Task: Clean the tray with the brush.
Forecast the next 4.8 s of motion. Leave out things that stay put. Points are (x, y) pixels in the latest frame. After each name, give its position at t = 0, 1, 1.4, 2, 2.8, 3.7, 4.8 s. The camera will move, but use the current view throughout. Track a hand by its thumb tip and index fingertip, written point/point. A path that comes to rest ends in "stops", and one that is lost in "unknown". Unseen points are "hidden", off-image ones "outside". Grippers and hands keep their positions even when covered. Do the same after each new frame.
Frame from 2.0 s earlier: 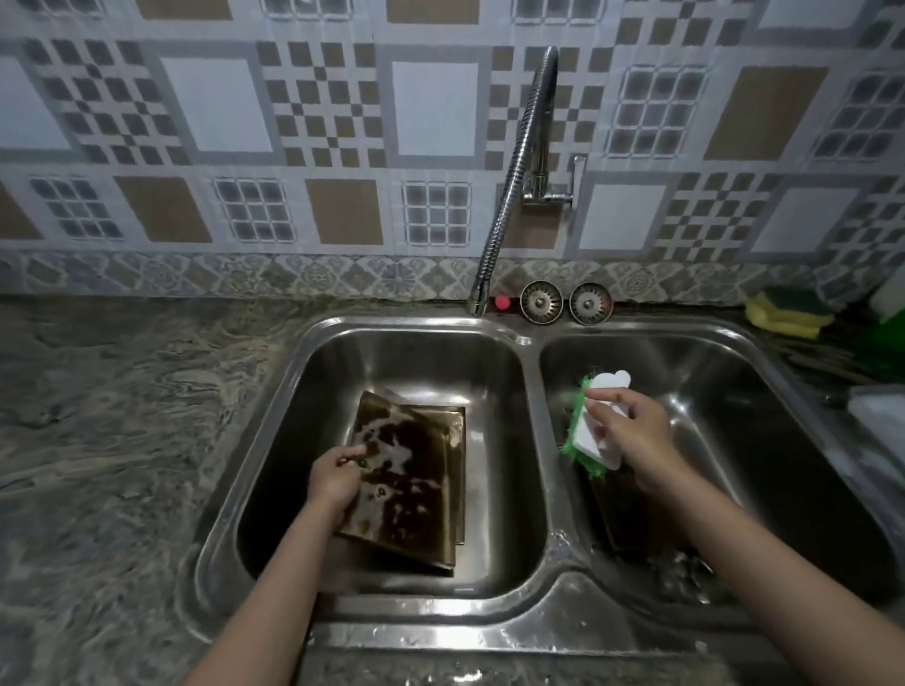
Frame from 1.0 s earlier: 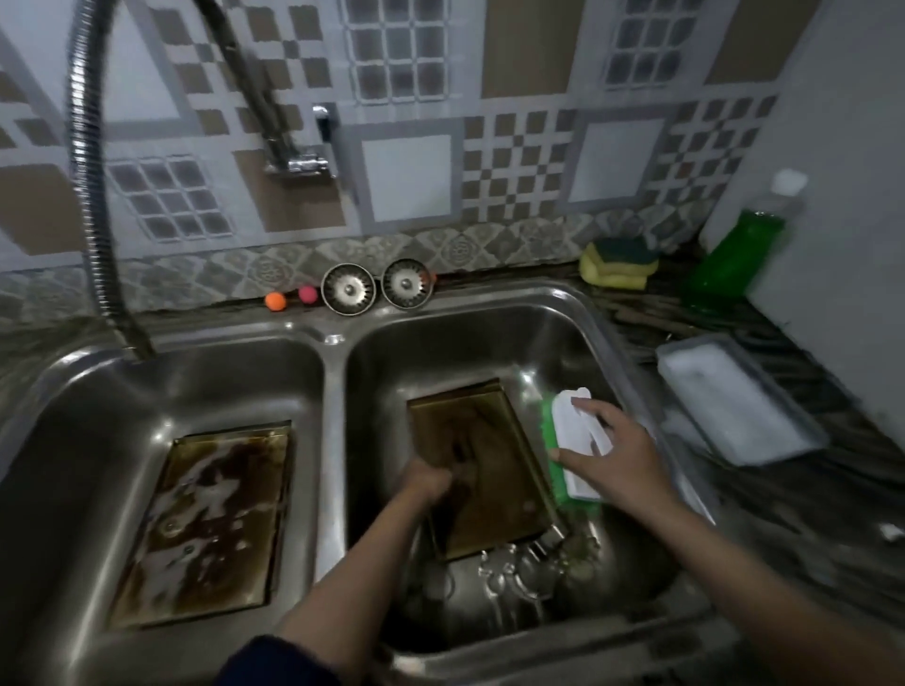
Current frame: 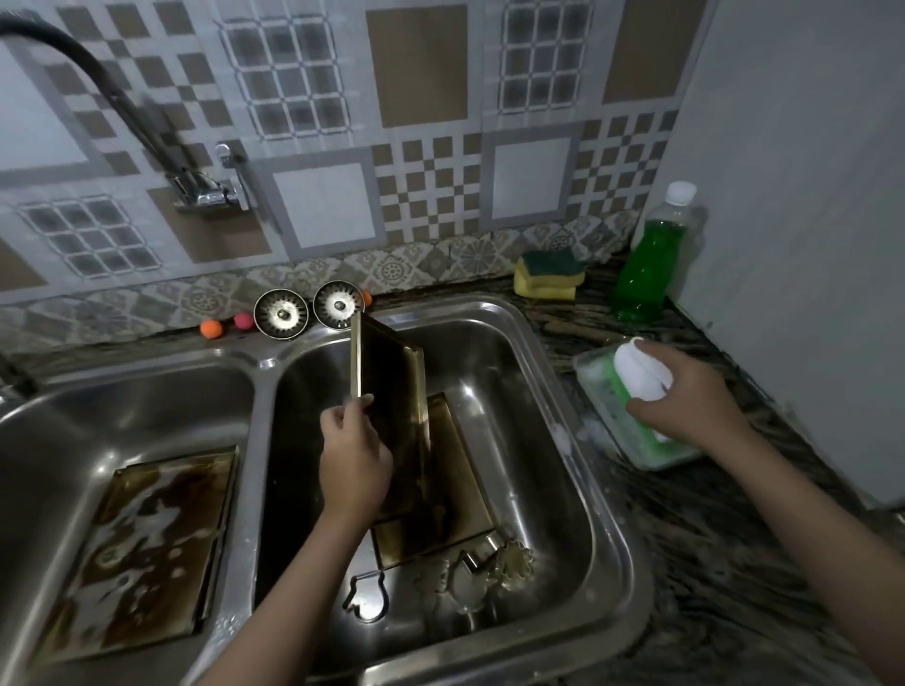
white scrub brush with green bristles: (639, 385) (358, 395) (337, 395) (293, 468) (409, 398) (389, 440) (359, 373)
stained rectangular metal tray: (392, 417) (365, 489) (362, 490) (261, 427) (324, 436) (364, 488) (358, 477)
left hand: (372, 436)/(370, 399) (291, 467)/(291, 440) (284, 463)/(285, 438) (230, 451)/(211, 419) (256, 459)/(253, 422) (324, 469)/(325, 438) (297, 453)/(287, 410)
right hand: (626, 402)/(635, 339) (340, 398)/(365, 344) (317, 395)/(342, 338) (283, 474)/(295, 402) (373, 444)/(375, 388) (375, 431)/(396, 382) (343, 360)/(375, 303)

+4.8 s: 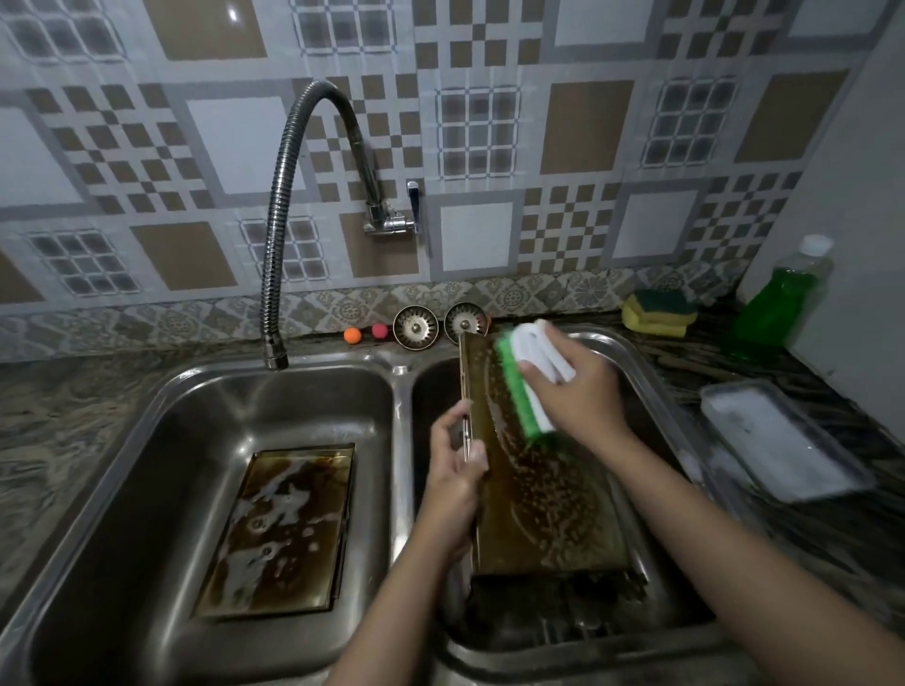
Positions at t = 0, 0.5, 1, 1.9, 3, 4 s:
white scrub brush with green bristles: (530, 378) (529, 419) (536, 357) (454, 406) (658, 468) (780, 422)
stained rectangular metal tray: (542, 467) (456, 434) (489, 453) (302, 493) (282, 532) (282, 532)
stained rectangular metal tray: (525, 520) (525, 520) (525, 520) (525, 520) (536, 486) (588, 448)
left hand: (490, 439)/(471, 403) (432, 430)/(419, 387) (498, 468)/(498, 425) (221, 518)/(239, 489) (508, 509)/(502, 511) (517, 459)/(501, 415)
right hand: (522, 364)/(547, 319) (502, 436)/(509, 381) (488, 390)/(484, 376) (441, 396)/(437, 393) (641, 467)/(659, 472) (763, 428)/(765, 386)

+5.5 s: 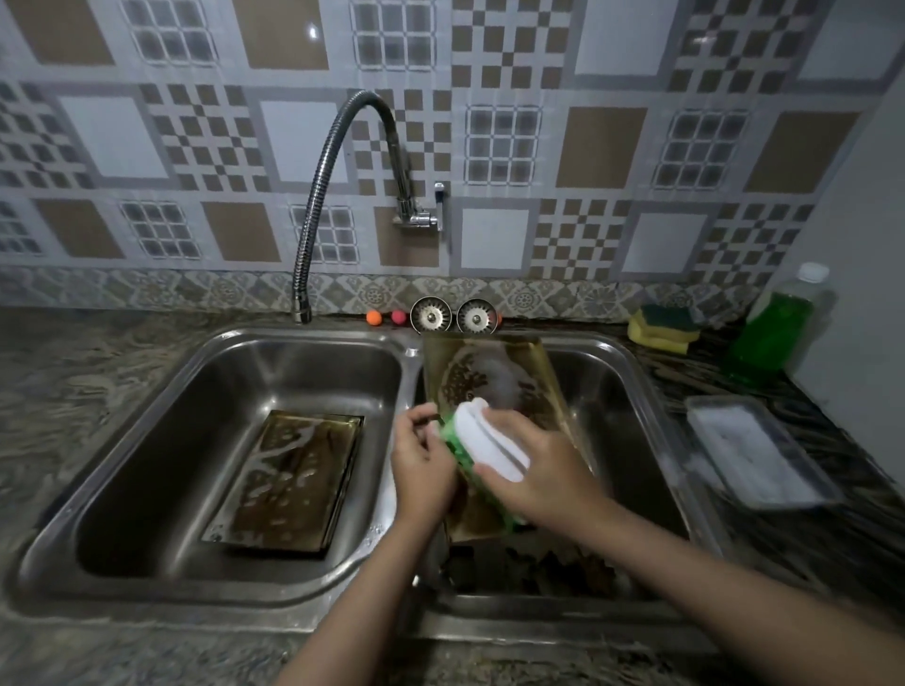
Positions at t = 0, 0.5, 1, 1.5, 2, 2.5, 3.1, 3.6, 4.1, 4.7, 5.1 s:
white scrub brush with green bristles: (484, 453) (542, 402) (496, 369) (499, 393) (609, 377) (591, 422) (548, 435) (544, 366) (497, 439) (506, 489) (541, 384)
stained rectangular metal tray: (502, 417) (494, 382) (516, 339) (488, 339) (508, 393) (539, 443) (545, 462) (553, 459) (504, 402) (482, 409) (502, 419)
left hand: (430, 425)/(435, 409) (470, 417)/(463, 379) (478, 382)/(471, 347) (453, 384)/(446, 346) (440, 442)/(441, 398) (502, 424)/(510, 416) (491, 437)/(501, 415) (501, 433)/(487, 409) (457, 406)/(449, 379) (439, 405)/(430, 380) (482, 408)/(471, 381)
right hand: (478, 467)/(484, 414) (530, 403)/(550, 362) (488, 371)/(505, 335) (488, 391)/(504, 347) (578, 421)/(577, 381) (561, 444)/(557, 424) (540, 433)/(550, 389) (534, 358)/(556, 325) (487, 450)/(509, 400) (494, 491)/(514, 440) (518, 396)/(521, 357)

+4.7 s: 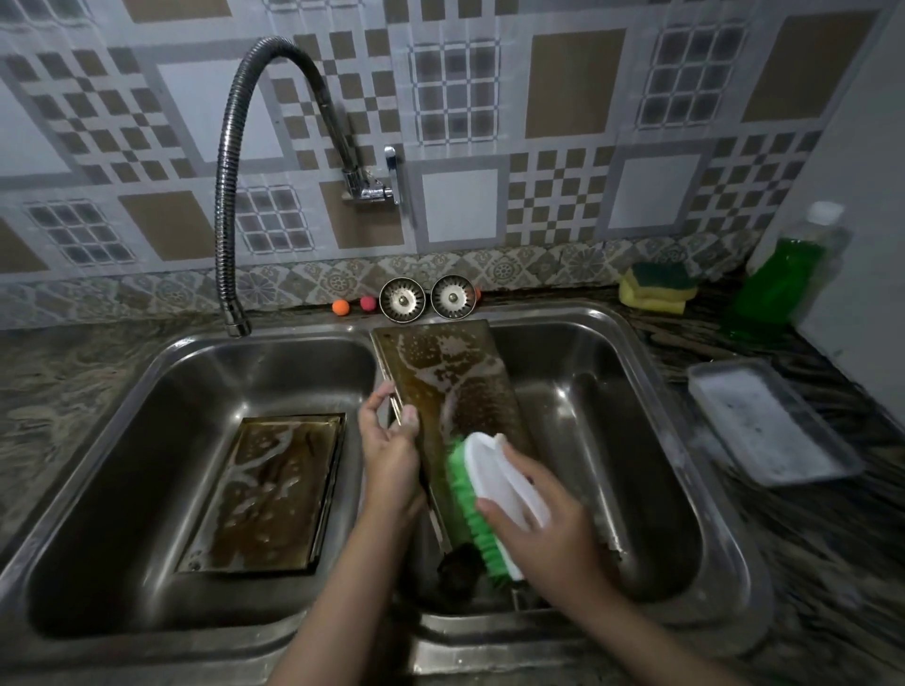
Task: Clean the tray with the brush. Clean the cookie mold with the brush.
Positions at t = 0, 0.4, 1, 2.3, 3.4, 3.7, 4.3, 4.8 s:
white scrub brush with green bristles: (492, 504) (523, 381) (535, 346) (503, 447) (637, 459) (773, 389) (759, 382) (542, 450)
stained rectangular metal tray: (455, 421) (475, 437) (499, 449) (268, 492) (259, 490) stops
metal cookie mold: (458, 569) (458, 569) (458, 569) (458, 569) (474, 564) (504, 466) (518, 449) (515, 470)
left hand: (413, 410)/(399, 383) (458, 414)/(443, 384) (517, 441)/(482, 396) (208, 488)/(216, 473) (481, 576)/(494, 529) (523, 462)/(511, 450) (516, 442)/(516, 428) (516, 456)/(522, 446)
right hand: (479, 508)/(498, 446) (497, 398)/(499, 350) (496, 374)/(487, 348) (492, 443)/(497, 407) (616, 463)/(652, 407) (750, 383)/(782, 337) (736, 387)/(763, 336) (529, 452)/(550, 402)

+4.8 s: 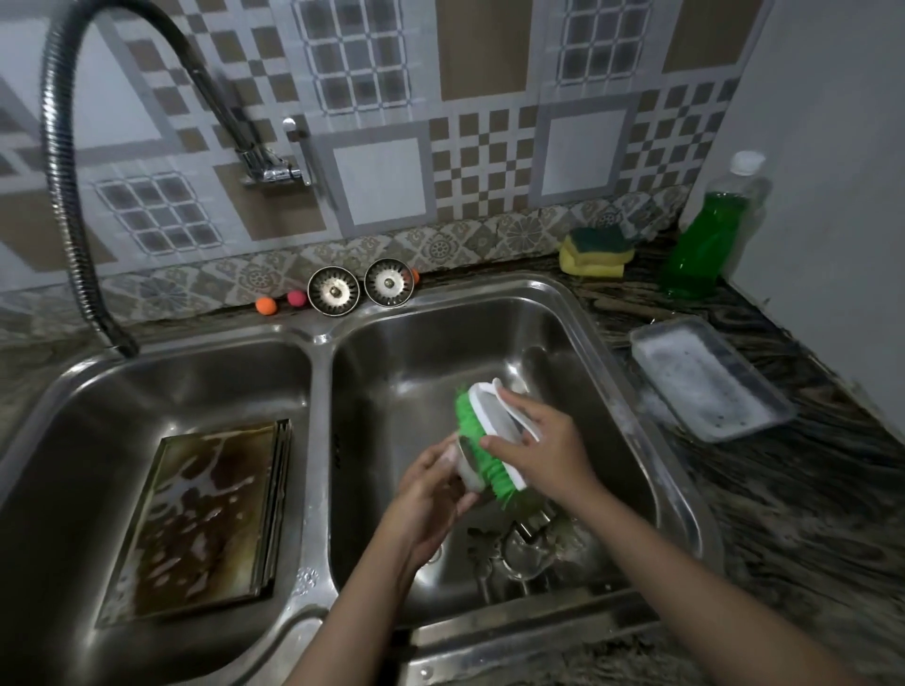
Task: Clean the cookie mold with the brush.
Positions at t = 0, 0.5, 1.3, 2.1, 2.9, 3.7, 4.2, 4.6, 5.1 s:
white scrub brush with green bristles: (492, 438) (519, 437) (486, 467) (504, 472) (536, 512) (603, 471) (712, 339) (701, 369) (699, 338)
metal cookie mold: (465, 464) (475, 469) (447, 463) (351, 472) (283, 560) stops
metal cookie mold: (491, 566) (491, 566) (491, 566) (491, 566) (491, 566) (490, 545) (496, 456) (505, 470) (502, 462)
left hand: (465, 450)/(472, 436) (476, 468)/(477, 440) (466, 468)/(450, 434) (363, 490)/(361, 437) (274, 513)/(275, 478) (486, 565)/(501, 509) (500, 444)/(495, 429) (504, 455)/(503, 442) (514, 461)/(505, 434)
right hand: (478, 443)/(496, 387) (503, 442)/(522, 386) (489, 461)/(496, 410) (492, 474)/(507, 421) (528, 510)/(538, 457) (600, 477)/(614, 426) (691, 338)/(720, 296) (674, 370)/(693, 324) (675, 348)/(702, 296)

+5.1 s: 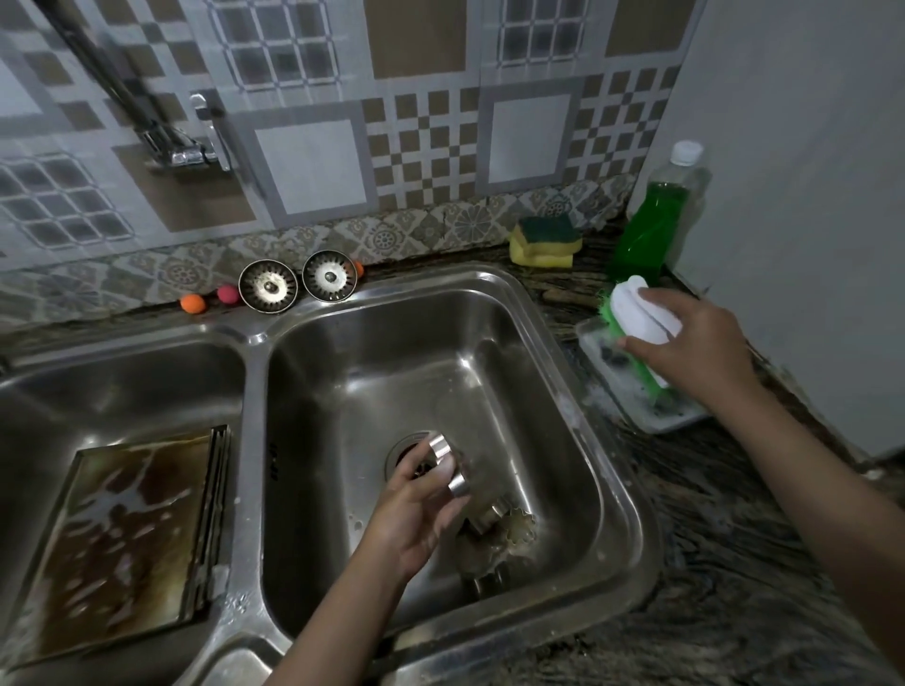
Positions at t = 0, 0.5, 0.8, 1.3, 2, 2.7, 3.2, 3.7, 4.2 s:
white scrub brush with green bristles: (639, 331) (457, 449) (435, 455) (456, 460) (455, 468) (439, 476) (445, 516) (449, 530) (519, 478)
metal cookie mold: (445, 465) (429, 476) (409, 475) (418, 483) (412, 484) (395, 484) (168, 549) (206, 625) (206, 625)
left hand: (457, 465)/(450, 435) (444, 478)/(451, 445) (426, 464)/(435, 436) (437, 507)/(421, 455) (413, 468)/(412, 446) (394, 465)/(398, 447) (188, 525)/(194, 505) (195, 522)/(208, 493) (452, 532)/(463, 492)
right hand: (617, 342)/(643, 288) (447, 449)/(463, 400) (429, 458)/(451, 405) (447, 461)/(460, 411) (451, 463)/(468, 420) (421, 480)/(443, 427) (432, 529)/(444, 469) (439, 549)/(448, 480) (504, 479)/(526, 427)

